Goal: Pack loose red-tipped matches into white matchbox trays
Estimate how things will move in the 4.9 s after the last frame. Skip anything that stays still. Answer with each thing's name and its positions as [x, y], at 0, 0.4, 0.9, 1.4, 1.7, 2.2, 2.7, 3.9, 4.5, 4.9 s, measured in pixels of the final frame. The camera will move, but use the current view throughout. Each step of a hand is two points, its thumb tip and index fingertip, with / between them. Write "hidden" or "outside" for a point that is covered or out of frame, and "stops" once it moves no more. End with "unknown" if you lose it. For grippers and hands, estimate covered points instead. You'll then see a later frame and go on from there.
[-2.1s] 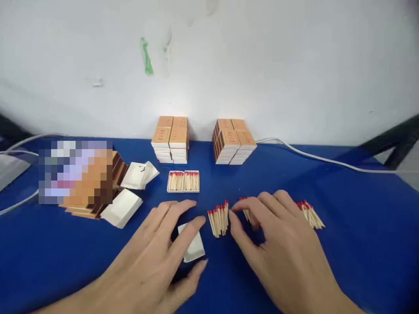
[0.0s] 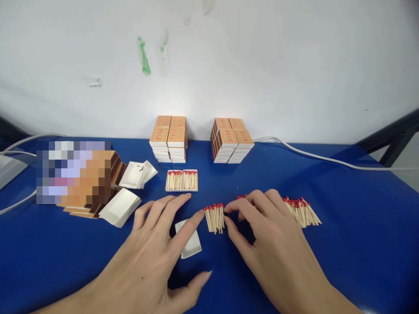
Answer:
left hand: [196, 258]/[208, 212] [197, 253]/[200, 207] stops
right hand: [234, 212]/[228, 214] [251, 206]/[238, 199] [246, 204]/[238, 200] [242, 205]/[244, 211] [241, 210]/[244, 218] [241, 213]/[243, 221] [239, 209]/[241, 215] [244, 208]/[241, 211] [237, 204]/[239, 211] [236, 208]/[237, 215]

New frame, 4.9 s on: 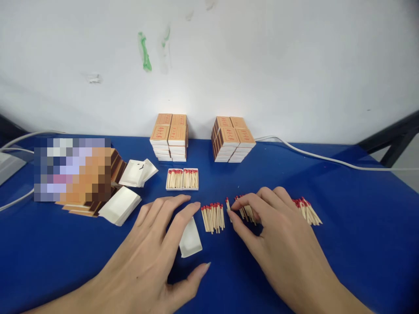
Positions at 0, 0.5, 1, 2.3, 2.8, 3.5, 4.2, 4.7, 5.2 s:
right hand: [237, 208]/[238, 214] [243, 203]/[241, 207] [246, 202]/[242, 206] [237, 208]/[240, 219] [254, 204]/[243, 204] [248, 205]/[241, 206] [253, 205]/[244, 194] stops

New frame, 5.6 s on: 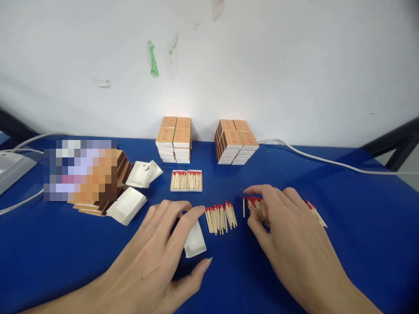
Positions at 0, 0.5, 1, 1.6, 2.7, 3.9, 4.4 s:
right hand: [256, 206]/[246, 196] [255, 205]/[246, 196] [250, 204]/[252, 214] [248, 200]/[251, 211] [243, 206]/[247, 219] [261, 203]/[249, 200] [261, 204]/[250, 199]

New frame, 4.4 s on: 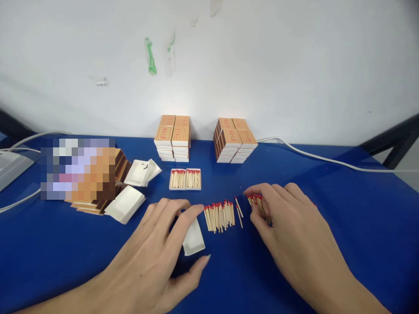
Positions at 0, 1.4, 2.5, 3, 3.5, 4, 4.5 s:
right hand: [259, 203]/[249, 198] [246, 201]/[237, 192] [249, 205]/[244, 208] [263, 205]/[254, 202] [258, 205]/[252, 203] [248, 203]/[250, 208] [242, 197]/[248, 204]

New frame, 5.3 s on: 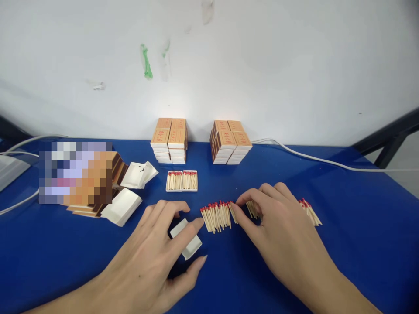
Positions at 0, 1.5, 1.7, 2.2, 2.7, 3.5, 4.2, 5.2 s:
white matchbox tray: [186, 240] [188, 238] [190, 237] [191, 239] [190, 239] [190, 238] [195, 242] [202, 246]
left hand: [192, 245]/[206, 223] [189, 240]/[199, 214] [191, 240]/[201, 215] [190, 242]/[201, 218] [191, 242]/[202, 218] [193, 249]/[195, 214] [194, 257]/[199, 228] [196, 251]/[199, 238]
right hand: [237, 202]/[241, 211] [214, 217]/[229, 215] [216, 215]/[229, 215] [212, 214]/[222, 204] [216, 220]/[219, 215] [218, 223]/[223, 222] [221, 219]/[225, 223] [228, 212]/[230, 222]

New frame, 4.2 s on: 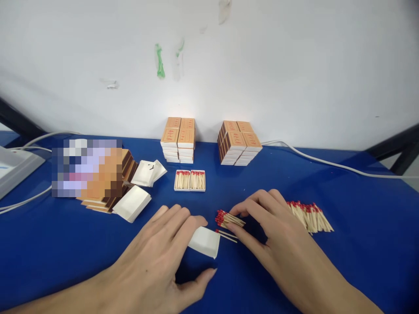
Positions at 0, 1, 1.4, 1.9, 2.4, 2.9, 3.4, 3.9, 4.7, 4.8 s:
white matchbox tray: [204, 242] [212, 246] [212, 245] [212, 242] [211, 245] [213, 249] [212, 250] [214, 246] [208, 235] [210, 238]
small bunch of red-tipped matches: hidden hidden [236, 214] [221, 234] [216, 243] [215, 247] [211, 254] [214, 249] [208, 236] [208, 241]
left hand: [202, 256]/[208, 228] [205, 250]/[208, 238] [205, 247]/[208, 238] [205, 248]/[208, 235] [209, 253]/[207, 240] [210, 254]/[206, 244] [208, 255]/[207, 244] [204, 249]/[207, 235] [201, 237]/[203, 226] [202, 240]/[204, 232]
right hand: [230, 219]/[233, 223] [236, 213]/[239, 223] [238, 211]/[241, 223] [226, 229]/[228, 239] [224, 238]/[221, 251] [216, 243]/[219, 253] [218, 237]/[219, 249] [235, 215]/[236, 212] [234, 217]/[235, 224] [233, 218]/[236, 224]

